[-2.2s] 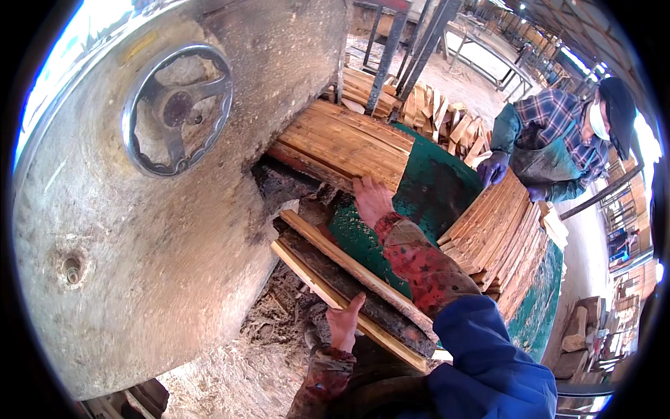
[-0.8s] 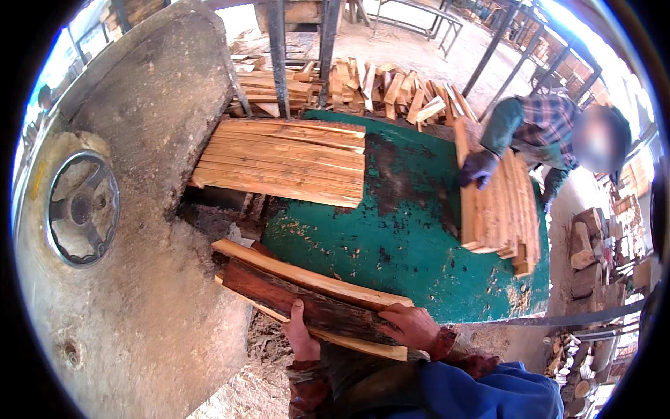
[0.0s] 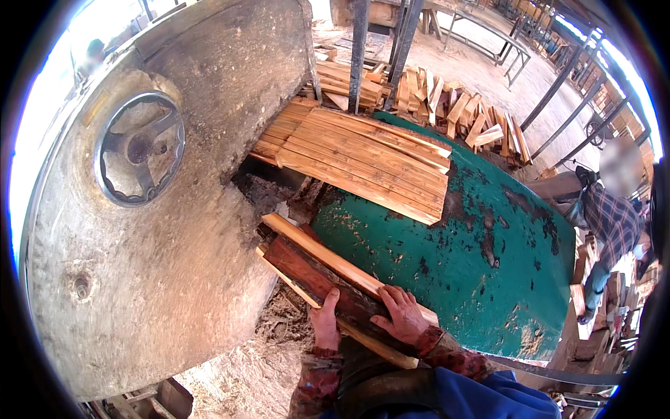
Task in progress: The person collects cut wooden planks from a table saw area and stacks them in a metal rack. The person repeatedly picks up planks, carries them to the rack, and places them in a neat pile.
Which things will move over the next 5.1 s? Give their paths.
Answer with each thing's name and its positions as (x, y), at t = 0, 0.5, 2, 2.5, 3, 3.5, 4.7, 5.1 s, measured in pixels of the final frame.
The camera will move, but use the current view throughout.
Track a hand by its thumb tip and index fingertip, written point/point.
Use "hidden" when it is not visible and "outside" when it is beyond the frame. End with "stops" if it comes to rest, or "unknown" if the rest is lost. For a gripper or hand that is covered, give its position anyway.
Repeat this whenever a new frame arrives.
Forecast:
dark bark-covered slab: hidden hidden hidden (399, 222) (399, 222) (428, 211) (320, 310) (312, 317)
long reddish bark-backed plank: hidden hidden (289, 187) (289, 187) (289, 187) (289, 187) (289, 187) (317, 214)
left hand: (335, 292)/(328, 284) (335, 288)/(331, 282) (334, 293)/(327, 284) (332, 298)/(328, 290) (331, 291)/(325, 284) (335, 290)/(327, 281) (322, 303)/(325, 296) (324, 304)/(327, 300)
right hand: (373, 320)/(382, 289) (374, 317)/(384, 287) (371, 320)/(374, 293) (313, 232)/(310, 207) (353, 216)/(360, 194) (433, 237)/(446, 213) (371, 304)/(371, 283) (367, 257)/(363, 238)

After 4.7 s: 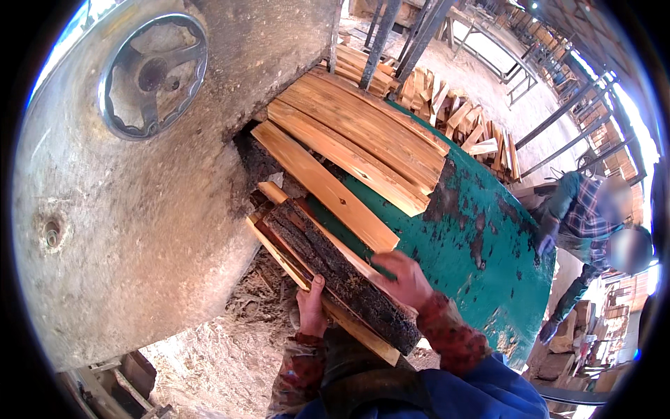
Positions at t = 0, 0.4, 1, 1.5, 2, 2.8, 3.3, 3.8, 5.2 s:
bundle of bark-edged wood offcuts: (333, 274) (332, 274) (336, 272) (336, 272) (341, 269) (336, 271) (352, 271) (378, 271) (337, 271)
dark bark-covered slab: (340, 274) (332, 282) (338, 282) (350, 279) (369, 267) (350, 272) (415, 278) (453, 297) (380, 267)
long reddish bark-backed plank: (325, 186) (322, 182) (349, 209) (352, 225) (365, 219) (351, 200) (487, 217) (523, 367) hidden
left hand: (318, 277)/(318, 270) (320, 278)/(321, 275) (320, 275)/(318, 270) (318, 275)/(318, 271) (317, 270)/(315, 265) (316, 271)/(315, 267) (327, 262)/(327, 256) (345, 259)/(345, 249) (319, 270)/(319, 262)
right hand: (371, 283)/(373, 260) (367, 235)/(366, 214) (393, 241)/(392, 230) (401, 276)/(401, 267) (413, 268)/(416, 266) (365, 213)/(374, 207) (472, 241)/(472, 234) (505, 369)/(505, 371) (407, 280)/(408, 272)

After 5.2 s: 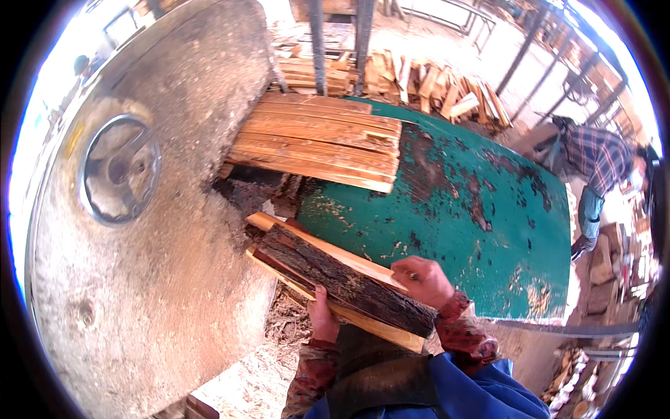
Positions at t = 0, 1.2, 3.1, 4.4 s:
bundle of bark-edged wood offcuts: (337, 283) (317, 285) (322, 275) (344, 278)
dark bark-covered slab: (348, 280) (332, 286) (333, 274) (339, 271)
thin pointed wood offcut: hidden hidden (283, 202) (350, 291)
right hand: (396, 277)/(396, 269) (255, 219)/(256, 208) (324, 206)/(315, 198) (398, 319)/(393, 309)

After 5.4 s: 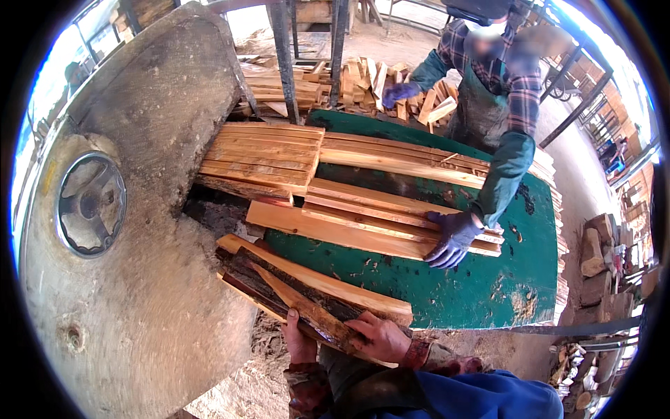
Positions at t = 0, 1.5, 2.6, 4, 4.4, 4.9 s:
bundle of bark-edged wood offcuts: (312, 295) (296, 306) (299, 305) (284, 305) (283, 306) (292, 304)
dark bark-covered slab: (298, 288) (305, 303) (309, 303) (295, 306) stops
thin pointed wood offcut: (309, 311) (289, 315) (295, 318) (285, 318) stops
narrow wavy-edged plank: hidden (256, 217) (317, 277) (284, 273) (295, 276) (310, 279)
rough bark-backed slab: hidden hidden hidden hidden (237, 200) (275, 224)
left hand: (290, 313)/(294, 300) (289, 317)/(287, 310) stops
right hand: (354, 342)/(348, 324) (310, 253)/(299, 231) (361, 307)/(356, 289) (243, 220)/(234, 199) (239, 217)/(236, 208) (314, 245)/(311, 239)

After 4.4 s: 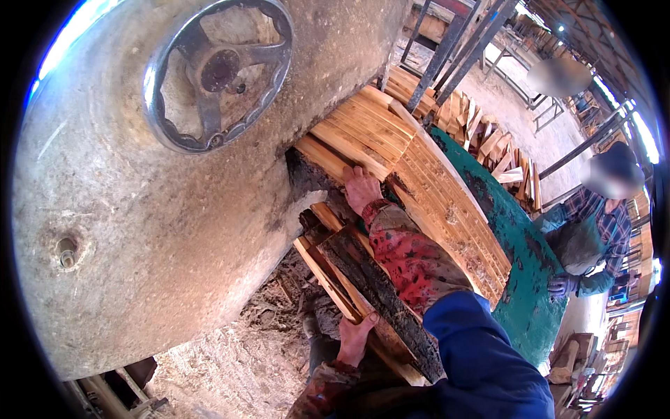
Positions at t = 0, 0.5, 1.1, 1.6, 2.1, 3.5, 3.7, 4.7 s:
bundle of bark-edged wood offcuts: (366, 296) (377, 297) (382, 304) (383, 308) (380, 306) (393, 295) (388, 295) (379, 293)
dark bark-covered slab: (381, 302) (384, 300) (392, 303) (373, 288) (367, 297) (384, 291) (385, 305) (378, 313)
thin pointed wood offcut: (364, 312) (369, 309) (371, 311) (371, 318) hidden (379, 327) (371, 322) (369, 335)
narrow wavy-edged plank: (393, 271) (406, 279) hidden hidden hidden hidden hidden hidden
rough bark-backed slab: (330, 164) (366, 208) (404, 287) (408, 271) stops
thin red wood strip: hidden hidden hidden hidden (429, 118) (429, 118) (429, 118) (445, 125)
right hand: (348, 184)/(349, 174) (425, 249)/(420, 241) (465, 332)/(462, 332) (392, 338)/(399, 302) (385, 334)/(388, 301) (412, 321)/(416, 291) (463, 213)/(467, 197) (471, 153)/(476, 151)

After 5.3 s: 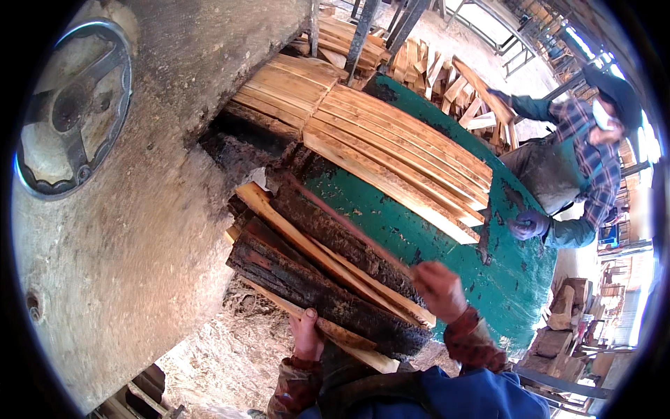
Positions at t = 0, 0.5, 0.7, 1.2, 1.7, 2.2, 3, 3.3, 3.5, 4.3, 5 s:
bundle of bark-edged wood offcuts: (327, 285) (319, 296) (312, 293) (314, 292) (326, 288) (331, 290) (338, 286) (337, 288) (339, 289) (338, 293) (322, 291)
brown bark-backed slab: hidden (241, 158) (231, 157) (240, 157) (335, 207) (357, 269) (357, 266) (355, 271) (359, 271) (358, 278) (325, 274)
left hand: (310, 311)/(305, 294) (312, 314)/(307, 299) (313, 315)/(307, 307) (314, 316)/(308, 308) (310, 313)/(307, 298) stops
right hand: (413, 287)/(415, 275) (325, 234)/(325, 210) (270, 192)/(263, 165) (299, 189)/(282, 164) (413, 252)/(410, 235) (423, 310)/(426, 300) (366, 333)/(374, 288) (365, 335)/(374, 291) (366, 336)/(376, 291) (366, 338)/(376, 293) (346, 280)/(349, 248)

